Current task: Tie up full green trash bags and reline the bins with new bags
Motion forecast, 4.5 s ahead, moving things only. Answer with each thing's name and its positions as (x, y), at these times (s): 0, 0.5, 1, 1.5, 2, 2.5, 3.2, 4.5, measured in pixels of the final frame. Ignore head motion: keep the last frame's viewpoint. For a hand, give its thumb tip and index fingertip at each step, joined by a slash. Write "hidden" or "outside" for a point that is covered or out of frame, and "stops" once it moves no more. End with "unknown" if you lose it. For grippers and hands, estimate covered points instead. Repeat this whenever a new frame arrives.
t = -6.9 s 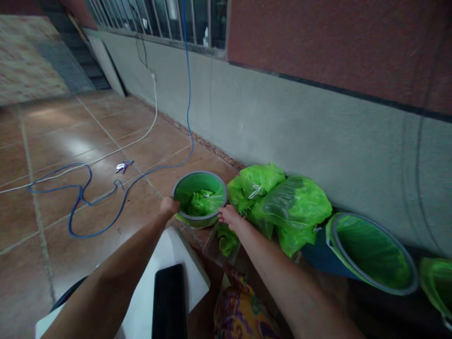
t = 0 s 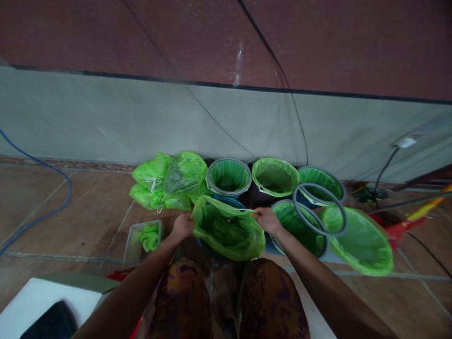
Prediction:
full green drawstring trash bag: (228, 229) (231, 226) (234, 231) (239, 230) (240, 232) (235, 229) (227, 233) (222, 225)
left hand: (195, 221)/(196, 225) (192, 202)/(197, 201) (210, 219)/(205, 221) (213, 215)/(211, 224) unknown
right hand: (253, 214)/(254, 221) (262, 214)/(261, 221) (253, 219)/(259, 209) (258, 223)/(256, 226) (254, 221)/(252, 223) (248, 218)/(246, 212) (215, 226)/(214, 227) (247, 199)/(246, 197)

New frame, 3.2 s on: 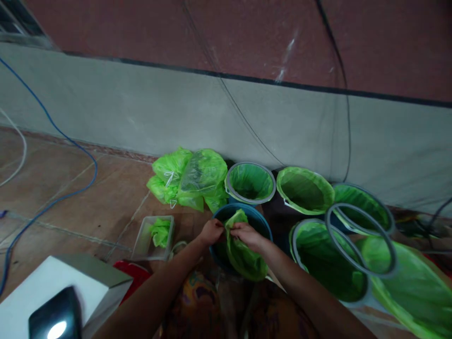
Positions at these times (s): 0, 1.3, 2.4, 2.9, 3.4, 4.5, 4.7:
full green drawstring trash bag: (244, 246) (242, 238) (249, 247) (248, 246) (258, 255) (242, 247) (242, 248)
right hand: (231, 236)/(231, 237) (275, 213)/(273, 210) (258, 198)/(257, 211) (280, 191)/(276, 190) (261, 196)/(254, 188) (258, 221)/(242, 214) (255, 219)/(248, 221)

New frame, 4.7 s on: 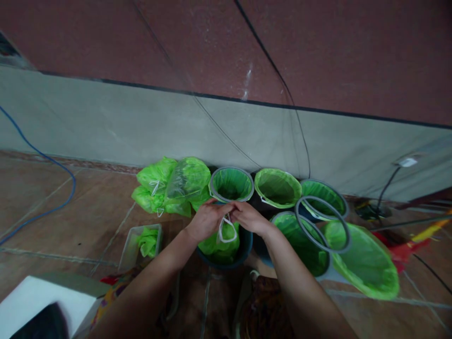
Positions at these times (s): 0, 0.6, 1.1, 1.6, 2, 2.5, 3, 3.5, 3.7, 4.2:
left hand: (227, 218)/(235, 214) (226, 207)/(231, 205) (214, 207)/(214, 215) (224, 207)/(226, 212) (232, 213)/(233, 220) (227, 209)/(231, 213) (226, 209)/(225, 208) (226, 207)/(229, 204) (228, 207)/(228, 206) (227, 210)/(226, 212)
right hand: (231, 215)/(225, 217) (232, 204)/(229, 207) (241, 209)/(239, 216) (235, 196)/(238, 208) (235, 192)/(228, 205) (227, 212)/(228, 217) (226, 217)/(228, 222) (224, 209)/(227, 218) (225, 208)/(226, 215) (230, 209)/(229, 214)

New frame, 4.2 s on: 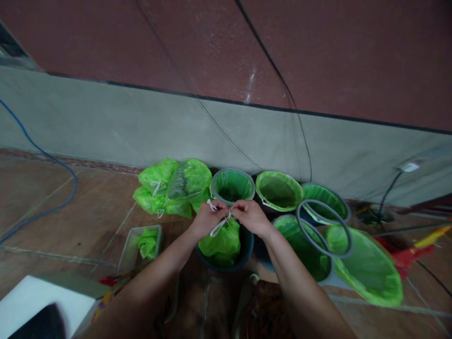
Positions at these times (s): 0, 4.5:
full green drawstring trash bag: (221, 242) (234, 199)
left hand: (230, 212)/(228, 214) (187, 177)/(185, 174)
right hand: (232, 211)/(231, 216) (254, 191)/(248, 200)

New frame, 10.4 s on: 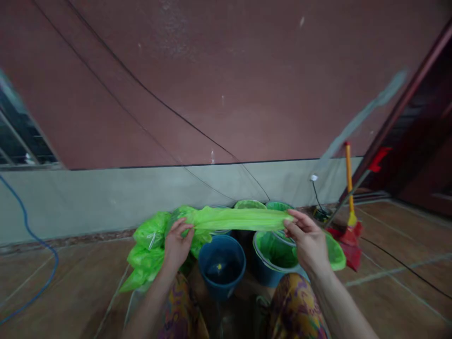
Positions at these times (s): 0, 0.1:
right hand: (284, 219)/(288, 211) (293, 233)/(299, 220)

